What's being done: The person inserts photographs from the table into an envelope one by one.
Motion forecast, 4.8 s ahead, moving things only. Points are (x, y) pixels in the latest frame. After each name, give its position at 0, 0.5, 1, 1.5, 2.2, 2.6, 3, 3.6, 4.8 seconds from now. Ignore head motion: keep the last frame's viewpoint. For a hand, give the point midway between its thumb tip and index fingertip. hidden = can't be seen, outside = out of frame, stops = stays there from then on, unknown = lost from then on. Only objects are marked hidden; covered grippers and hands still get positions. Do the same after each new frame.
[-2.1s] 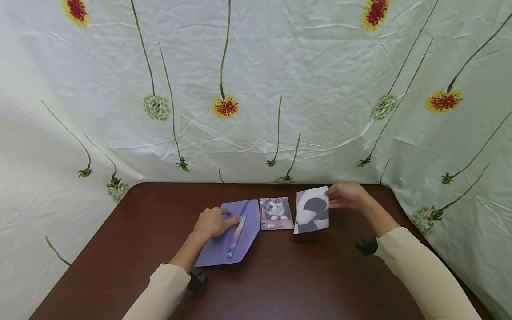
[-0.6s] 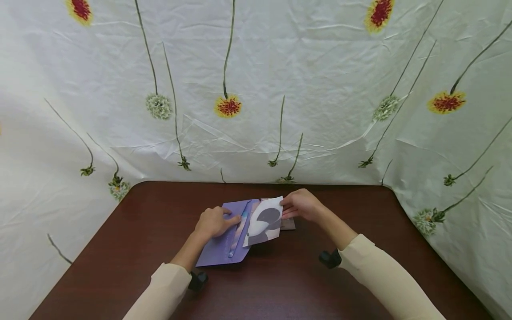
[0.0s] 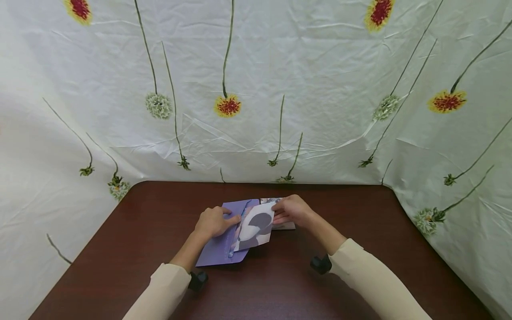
photo of black and white rounded shapes: (255, 226) (249, 226) (246, 226) (242, 228) stops
right hand: (261, 209) (253, 206) (248, 208) (242, 211) (236, 214) (235, 215) (233, 215) (233, 214) (246, 206)

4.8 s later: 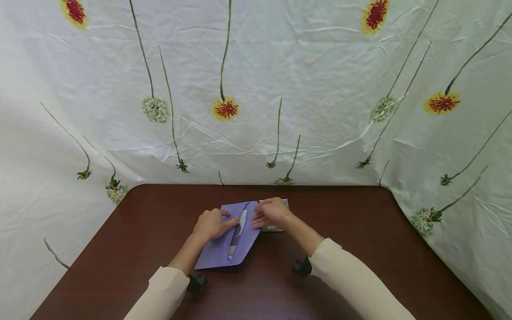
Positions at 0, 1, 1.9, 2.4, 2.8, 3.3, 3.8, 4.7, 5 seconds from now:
pinkish photo of a cat: (274, 227) (274, 227) (274, 227) (276, 215) (274, 220) (274, 222) (274, 223) (277, 219) (282, 214)
right hand: (245, 208) (282, 204) (279, 198) (276, 199) (276, 203) (277, 205) (278, 207) (282, 201) (288, 198)

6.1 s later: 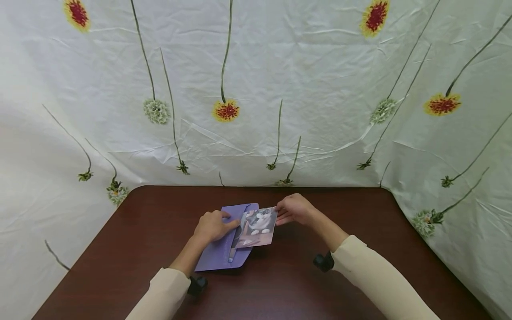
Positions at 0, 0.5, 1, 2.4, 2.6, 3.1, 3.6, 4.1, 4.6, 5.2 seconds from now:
purple envelope: (226, 240) (225, 241) (225, 241) (225, 240) (225, 240) (225, 240) (226, 240) (231, 238) (235, 237) (244, 236)
pinkish photo of a cat: (257, 228) (249, 231) (242, 233) (237, 237) (237, 236) (236, 238) (238, 237) (238, 237) (242, 235) (252, 234)
left hand: (224, 219) (224, 219) (224, 219) (224, 219) (224, 219) (224, 218) (224, 218) (224, 217) (228, 216) (237, 217)
right hand: (264, 209) (252, 213) (241, 214) (232, 224) (233, 224) (233, 224) (238, 221) (273, 216) (295, 218) (301, 218)

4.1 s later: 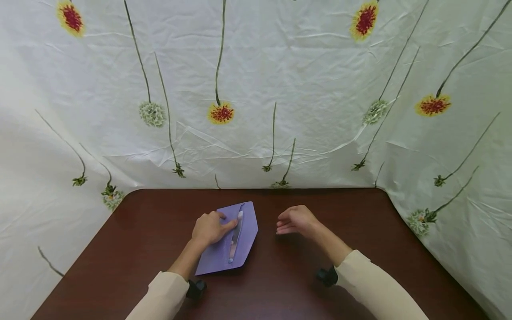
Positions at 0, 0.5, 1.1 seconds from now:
purple envelope: (227, 240) (231, 239) (240, 238)
pinkish photo of a cat: (235, 238) (238, 237) (248, 236)
left hand: (220, 219) (224, 218) (233, 219)
right hand: (269, 217) (291, 219) (297, 219)

